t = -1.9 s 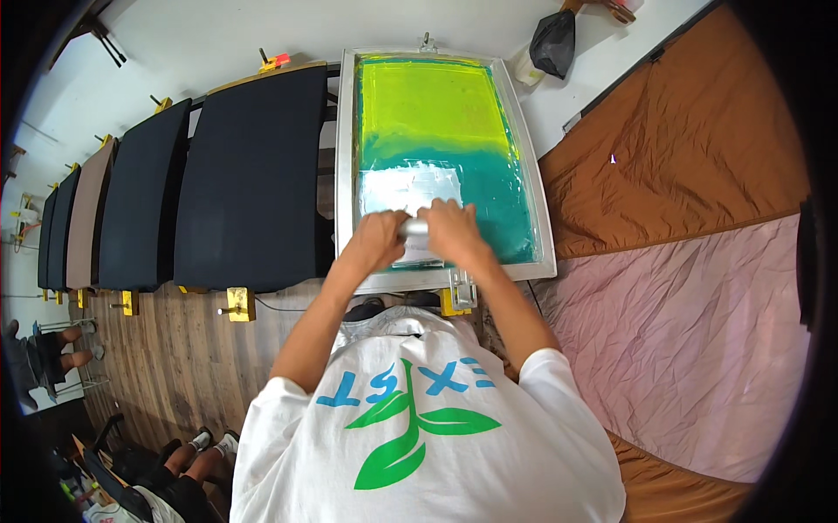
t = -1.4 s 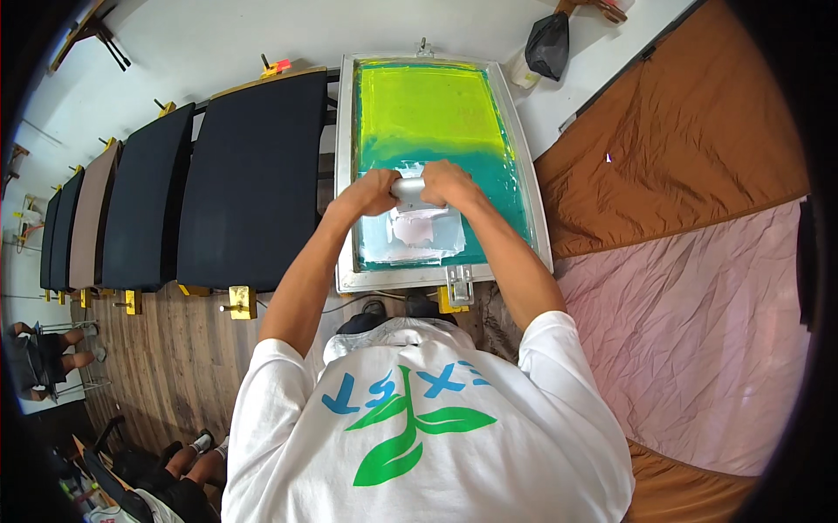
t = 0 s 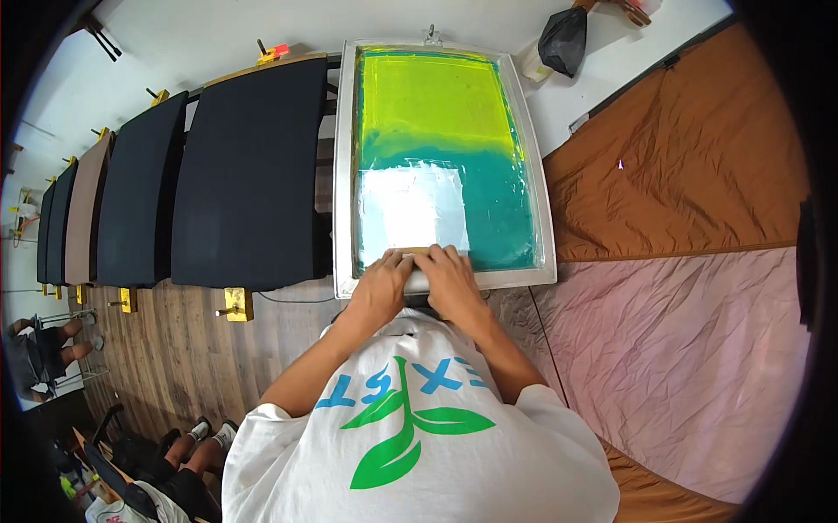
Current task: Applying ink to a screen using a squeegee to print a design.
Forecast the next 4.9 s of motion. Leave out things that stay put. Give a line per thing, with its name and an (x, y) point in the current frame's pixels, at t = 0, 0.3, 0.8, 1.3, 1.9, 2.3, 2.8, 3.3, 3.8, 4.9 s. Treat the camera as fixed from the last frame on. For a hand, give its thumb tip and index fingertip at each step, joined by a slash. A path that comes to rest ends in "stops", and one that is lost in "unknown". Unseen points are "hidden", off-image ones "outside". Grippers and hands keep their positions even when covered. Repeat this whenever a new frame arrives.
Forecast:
squeegee with metal handle: (415, 272) (408, 213) (417, 266) (414, 216) (424, 241) (421, 262) (422, 220) (419, 243) (410, 272) (409, 220)
left hand: (393, 275)/(406, 247) (387, 221)/(402, 208) (393, 284)/(409, 255) (395, 222)/(410, 208) (396, 247)/(412, 226) (402, 278)/(412, 251) (398, 231)/(413, 211) (393, 251)/(413, 228) (387, 286)/(407, 259) (388, 233)/(407, 211)
right hand: (436, 268)/(417, 249) (430, 218)/(414, 203) (435, 275)/(423, 262) (436, 221)/(425, 206) (446, 247)/(425, 224) (446, 277)/(423, 249) (442, 231)/(425, 208) (438, 243)/(424, 230) (430, 273)/(420, 260) (429, 227)/(420, 214)

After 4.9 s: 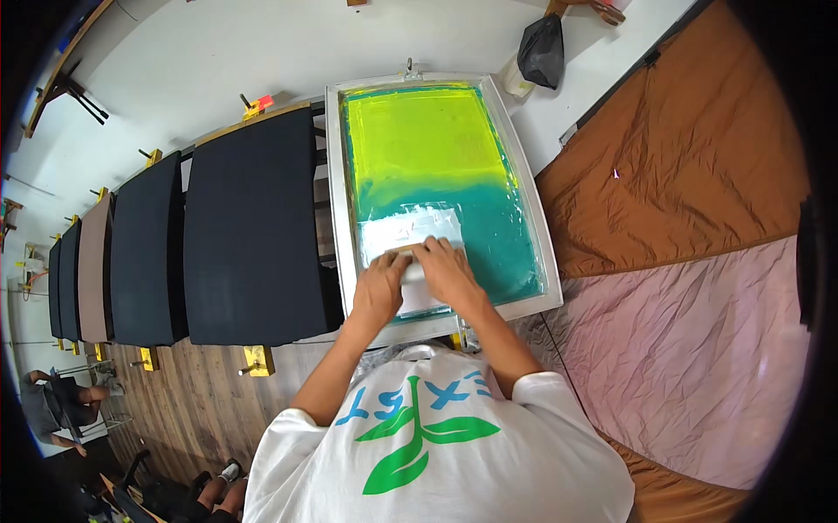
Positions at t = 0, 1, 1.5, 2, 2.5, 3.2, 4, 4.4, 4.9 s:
squeegee with metal handle: (412, 265) (419, 278) (416, 284) (409, 286) (406, 290) (410, 297) (414, 304) (422, 312) (428, 314)
left hand: (393, 280)/(409, 257) (398, 298)/(412, 267) (395, 302)/(410, 271) (389, 305)/(406, 277) (387, 312)/(407, 281) (391, 321)/(410, 289) (392, 326)/(412, 295) (399, 331)/(417, 301) (407, 335)/(421, 304)
right hand: (432, 269)/(422, 258) (438, 288)/(421, 265) (431, 283)/(420, 269) (428, 289)/(417, 270) (424, 296)/(417, 282) (422, 300)/(419, 290) (432, 313)/(423, 298) (443, 317)/(427, 300) (447, 322)/(432, 303)

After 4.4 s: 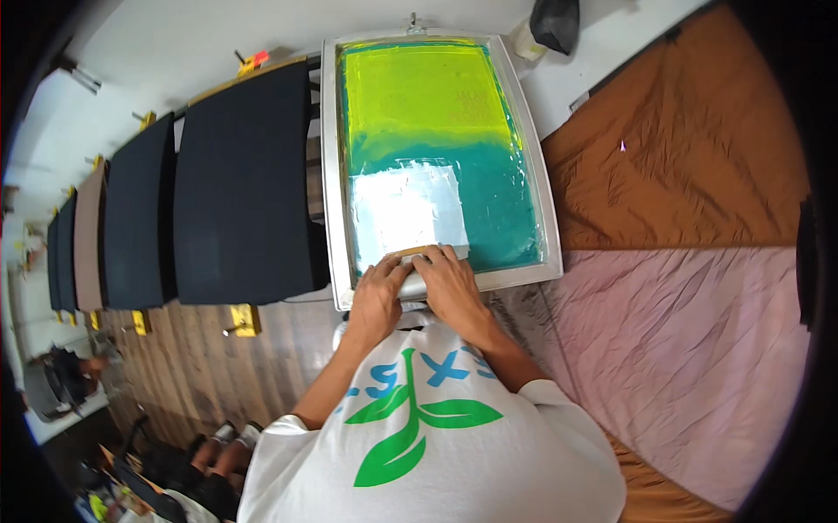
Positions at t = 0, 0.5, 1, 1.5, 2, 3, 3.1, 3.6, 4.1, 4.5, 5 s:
squeegee with metal handle: (412, 275) (419, 277) (413, 272) (407, 233) (411, 235) (412, 209) (414, 214) (416, 234) (419, 279) (404, 195) (413, 253)
left hand: (388, 293)/(408, 263) (396, 298)/(412, 266) (392, 288)/(409, 259) (386, 244)/(401, 224) (388, 245)/(404, 225) (389, 229)/(404, 210) (391, 227)/(404, 209) (391, 246)/(406, 225) (392, 294)/(409, 264) (381, 207)/(394, 193) (388, 262)/(403, 243)
right hand: (435, 280)/(419, 262) (438, 286)/(423, 265) (440, 284)/(421, 255) (434, 237)/(418, 223) (433, 235)/(421, 228) (438, 221)/(421, 208) (437, 222)/(421, 206) (437, 235)/(422, 224) (441, 286)/(425, 266) (427, 204)/(413, 190) (436, 258)/(421, 242)

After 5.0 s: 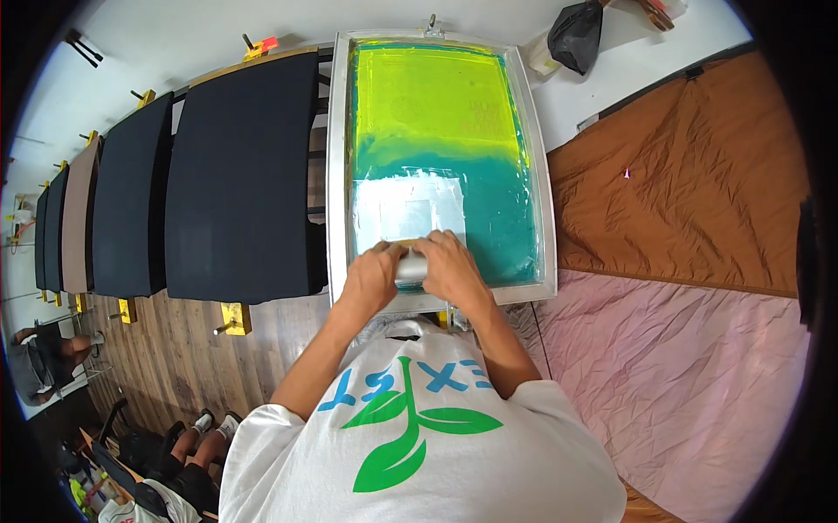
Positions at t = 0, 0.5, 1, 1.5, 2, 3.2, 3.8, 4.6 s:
squeegee with metal handle: (411, 263) (418, 263) (413, 257) (420, 280) (416, 248) (418, 301) (413, 276) (412, 255)
left hand: (386, 270)/(402, 252) (389, 272)/(400, 260) (391, 272)/(410, 246) (393, 288)/(413, 266) (389, 258)/(407, 237) (397, 317)/(415, 287) (387, 296)/(409, 265) (385, 270)/(403, 243)
right hand: (434, 269)/(420, 252) (442, 269)/(428, 258) (435, 269)/(425, 247) (443, 283)/(428, 264) (437, 255)/(425, 235) (439, 311)/(426, 288) (433, 286)/(424, 266) (437, 263)/(420, 241)

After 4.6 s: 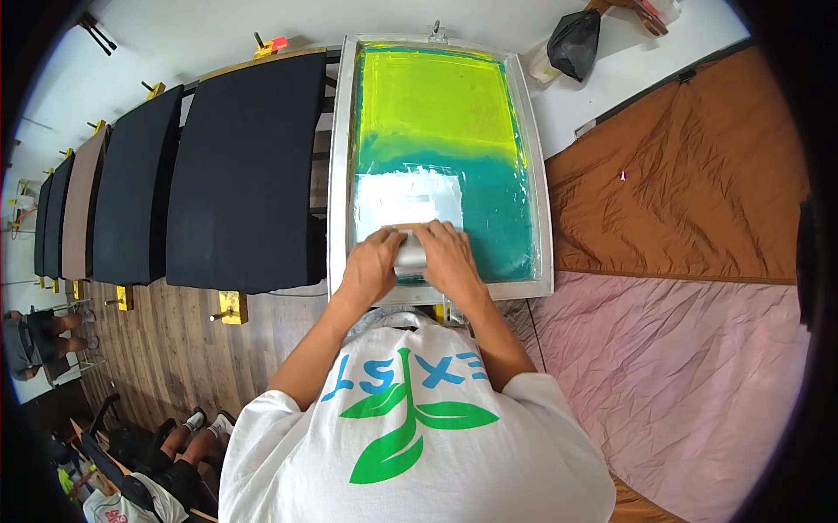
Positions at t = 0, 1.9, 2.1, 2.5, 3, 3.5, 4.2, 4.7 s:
squeegee with metal handle: (410, 248) (409, 238) (407, 240) (410, 247) (410, 255) (409, 259) (413, 266) (411, 271)
left hand: (382, 262)/(401, 237) (384, 247)/(405, 225) (381, 249)/(402, 226) (383, 258)/(404, 236) (383, 266)/(405, 240) (381, 275)/(403, 245) (386, 277)/(408, 251) (386, 284)/(407, 257)
right hand: (434, 258)/(418, 235) (432, 248)/(417, 229) (431, 252)/(416, 231) (425, 249)/(417, 238) (431, 260)/(416, 239) (425, 263)/(417, 248) (428, 267)/(420, 253) (429, 274)/(419, 260)

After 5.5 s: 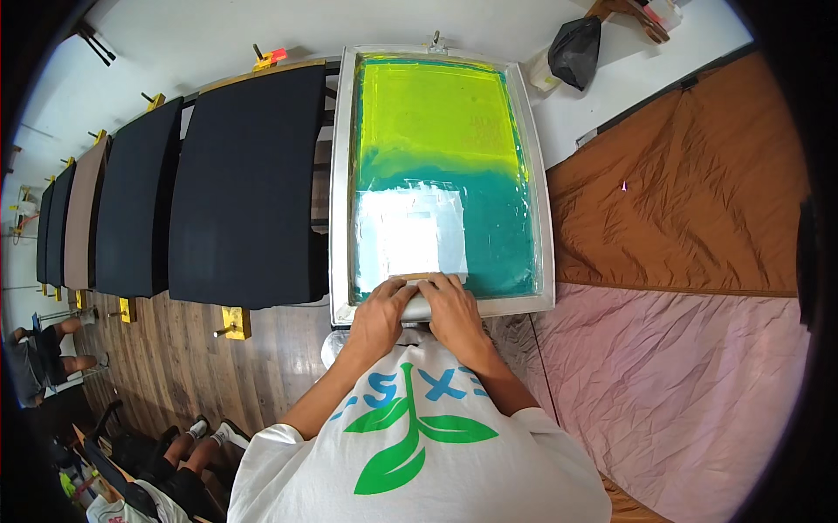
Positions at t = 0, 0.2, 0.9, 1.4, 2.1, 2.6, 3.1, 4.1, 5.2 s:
squeegee with metal handle: (416, 299) (417, 302) (416, 279) (409, 240) (412, 221) (415, 300) (414, 277) (409, 240) (413, 274)
left hand: (393, 314)/(412, 286) (394, 318)/(414, 290) (391, 283)/(411, 264) (383, 248)/(402, 229) (387, 233)/(403, 218) (390, 303)/(406, 285) (387, 291)/(406, 267) (385, 245)/(403, 232) (390, 278)/(405, 263)
right hand: (434, 302)/(424, 287) (436, 304)/(426, 289) (436, 277)/(422, 266) (432, 246)/(416, 229) (433, 230)/(418, 216) (437, 298)/(422, 284) (434, 287)/(422, 268) (428, 244)/(420, 232) (437, 274)/(425, 263)

